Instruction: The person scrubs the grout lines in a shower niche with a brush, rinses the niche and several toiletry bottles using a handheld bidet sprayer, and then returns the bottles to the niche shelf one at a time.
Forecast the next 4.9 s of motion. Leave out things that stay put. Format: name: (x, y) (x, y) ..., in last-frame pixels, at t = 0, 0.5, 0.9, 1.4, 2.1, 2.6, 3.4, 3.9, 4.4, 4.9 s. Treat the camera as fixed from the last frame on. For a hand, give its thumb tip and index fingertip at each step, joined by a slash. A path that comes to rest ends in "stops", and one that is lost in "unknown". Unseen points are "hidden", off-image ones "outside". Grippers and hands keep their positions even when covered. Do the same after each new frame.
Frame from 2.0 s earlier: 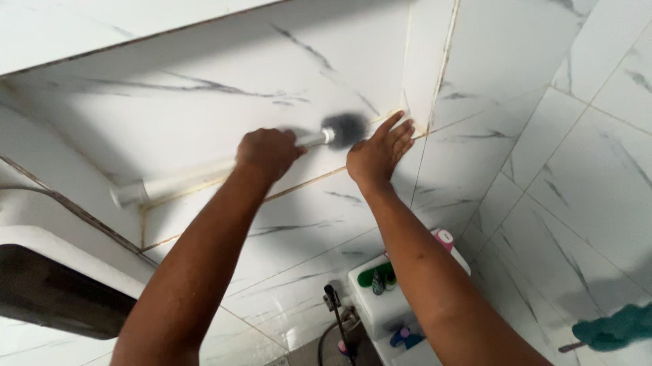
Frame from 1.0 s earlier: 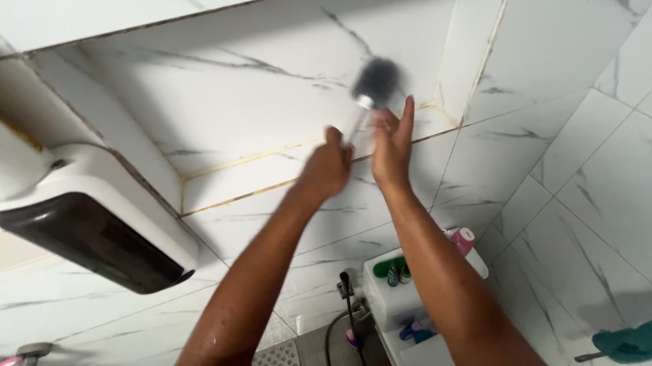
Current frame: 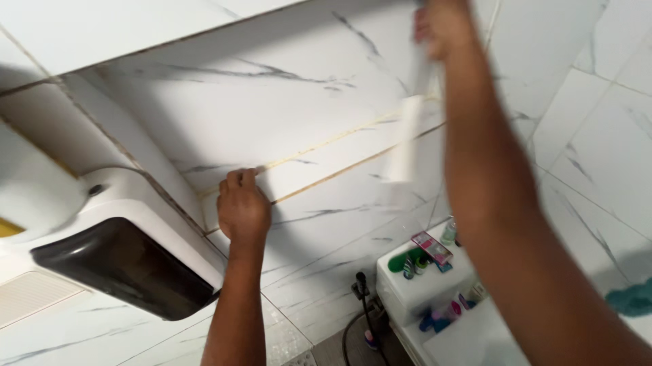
white-handled scrub brush with gray bristles: (345, 174) (300, 178) (308, 212) (355, 193) (342, 185) (411, 162) (501, 154) (508, 159) (424, 189) (295, 234)
left hand: (252, 187)/(251, 173) (276, 185)/(274, 171) (321, 244)/(321, 233) (315, 231)/(308, 222) (267, 189)/(255, 184) (269, 192)/(257, 184) (273, 188)/(267, 174) (273, 186)/(268, 172) (266, 200)/(264, 183) (265, 232)/(251, 205)

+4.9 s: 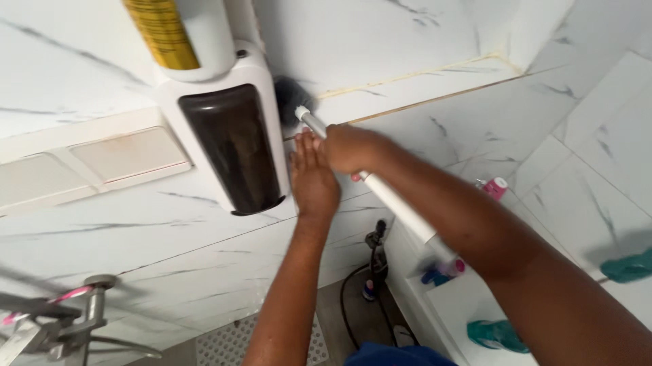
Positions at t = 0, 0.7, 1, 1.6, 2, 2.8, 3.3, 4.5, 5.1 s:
white-handled scrub brush with gray bristles: (357, 170) (532, 129) (522, 137) (500, 177) (454, 189) (516, 133) (349, 182) (423, 171) (554, 149)
left hand: (324, 165)/(316, 136) (329, 145)/(324, 135) (349, 137)/(331, 116) (358, 140)/(339, 114) (357, 142)/(338, 114) (353, 146)/(336, 115) (335, 176)/(302, 157) (320, 155)/(316, 137) (375, 122)/(356, 102)
right hand: (323, 150)/(327, 151) (508, 109)/(502, 100) (494, 112)/(491, 98) (486, 141)/(485, 115) (440, 168)/(438, 136) (496, 112)/(496, 81) (335, 170)/(311, 120) (408, 155)/(387, 105) (543, 129)/(535, 80)

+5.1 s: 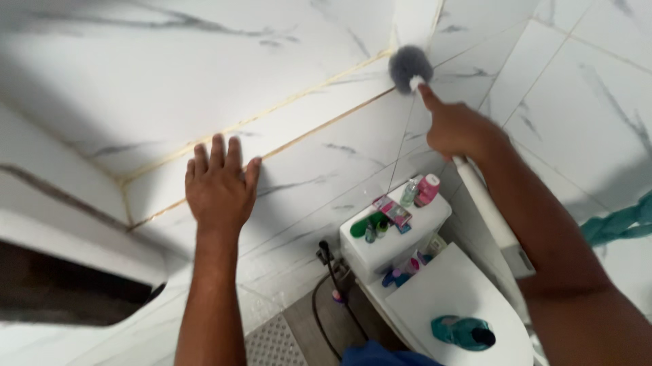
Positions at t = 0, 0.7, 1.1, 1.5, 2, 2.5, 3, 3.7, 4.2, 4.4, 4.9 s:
white-handled scrub brush with gray bristles: (455, 155) (448, 145) (472, 115) (473, 112) (261, 176) (263, 188) (457, 115) (225, 114) (265, 78) (294, 62) (288, 94)
left hand: (256, 161)/(234, 140) (288, 152)/(281, 128) (297, 153)/(287, 127) (293, 154)/(277, 120) (224, 218)/(184, 190) (236, 236)/(196, 209) (258, 199)/(242, 165) (225, 204)/(197, 176) (229, 199)/(194, 174) (226, 197)/(193, 173) (215, 220)/(201, 177)
right hand: (438, 136)/(425, 79) (430, 118)/(439, 72) (460, 87)/(446, 44) (441, 114)/(403, 78) (250, 181)/(192, 167) (254, 190)/(189, 176) (438, 125)/(410, 79) (189, 107)/(116, 71) (234, 70)/(170, 70) (254, 87)/(210, 91) (256, 88)/(204, 88)

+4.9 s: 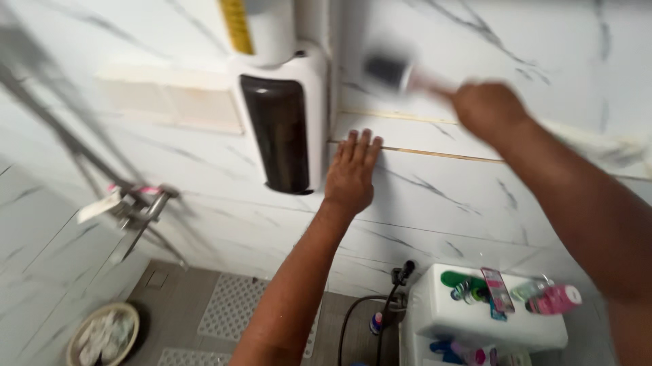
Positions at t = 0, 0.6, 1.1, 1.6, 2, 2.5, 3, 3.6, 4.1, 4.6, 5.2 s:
white-handled scrub brush with gray bristles: (499, 112) (437, 105) (450, 138) (430, 167) (453, 173) (453, 186) outside (494, 215) (643, 246) (451, 206) (635, 238)
left hand: (360, 176)/(374, 138) (320, 202)/(325, 190) (283, 189)/(289, 174) (189, 166)/(188, 143) (203, 176)/(208, 156) (314, 198)/(326, 174) (406, 148)/(396, 123) (459, 142)/(465, 122) (600, 251)/outside (471, 196)/(453, 203) (629, 240)/(623, 233)
right hand: (472, 92)/(430, 71) (419, 86)/(384, 64) (412, 129)/(428, 132) (410, 137)/(428, 154) (424, 150)/(438, 165) (423, 164)/(438, 176) (587, 186)/(592, 188) (498, 214)/(502, 162) (642, 261)/outside (544, 282)/(527, 262) outside

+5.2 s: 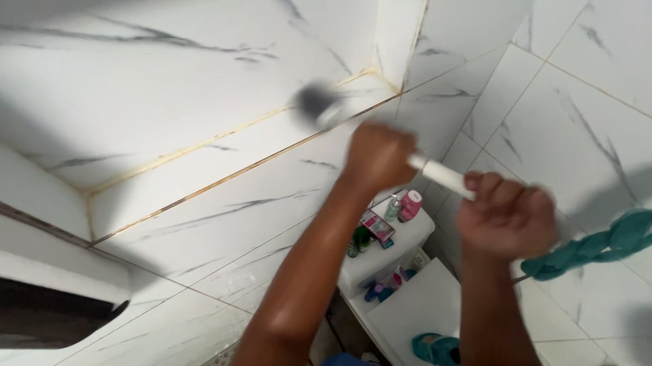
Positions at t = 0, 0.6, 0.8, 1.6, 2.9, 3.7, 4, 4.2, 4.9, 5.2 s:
white-handled scrub brush with gray bristles: (410, 159) (295, 148) (273, 135) (312, 167) (356, 172) (267, 351) (240, 345) (236, 344) (135, 232) (164, 246)
black handheld bidet sprayer with hose: (307, 263) (307, 263) (307, 263) (307, 263) (307, 263) (307, 263) (313, 251) (317, 241) (385, 64) (298, 82)
left hand: (411, 156)/(404, 155) (320, 151)/(301, 151) (285, 143)/(269, 143) (306, 172)/(297, 166) (267, 214)/(265, 184) (225, 312)/(234, 315) (235, 323)/(242, 323) (233, 310)/(233, 303) (128, 194)/(99, 177) (120, 191)/(131, 184)
right hand: (521, 188)/(501, 211) (417, 105)/(406, 124) (371, 86)/(362, 110) (402, 97)/(390, 128) (487, 214)/(469, 219) (313, 274)/(320, 252) (304, 253)/(311, 248) (308, 245)/(311, 246) (353, 84)/(395, 42) (271, 101)/(313, 55)

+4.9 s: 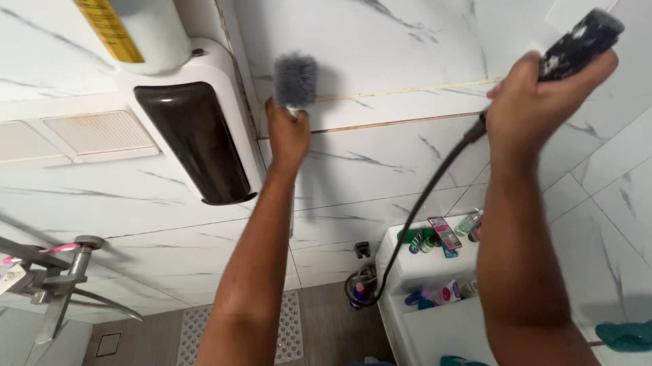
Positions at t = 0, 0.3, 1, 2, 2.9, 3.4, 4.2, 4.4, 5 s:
white-handled scrub brush with gray bristles: (292, 142) (296, 167) (304, 162) (308, 131) (315, 132) (323, 147) (300, 201) (300, 209) (318, 213)
black handheld bidet sprayer with hose: (570, 53) (507, 45) (484, 119) (595, 103) outside (536, 105) (416, 158) (437, 171) (515, 169)
left hand: (303, 112)/(290, 94) (292, 112)/(295, 113) (300, 101)/(289, 99) (330, 115)/(317, 101) (337, 121)/(322, 103) (347, 127)/(313, 104) (326, 188)/(302, 149) (326, 200)/(302, 159) (344, 200)/(332, 186)
right hand: (529, 68)/(584, 40) (470, 56)/(520, 30) (451, 125)/(481, 105) (566, 123)/(600, 104) outside (512, 119)/(544, 98) (419, 164)/(441, 142) (438, 175)/(464, 154) (503, 182)/(531, 166)

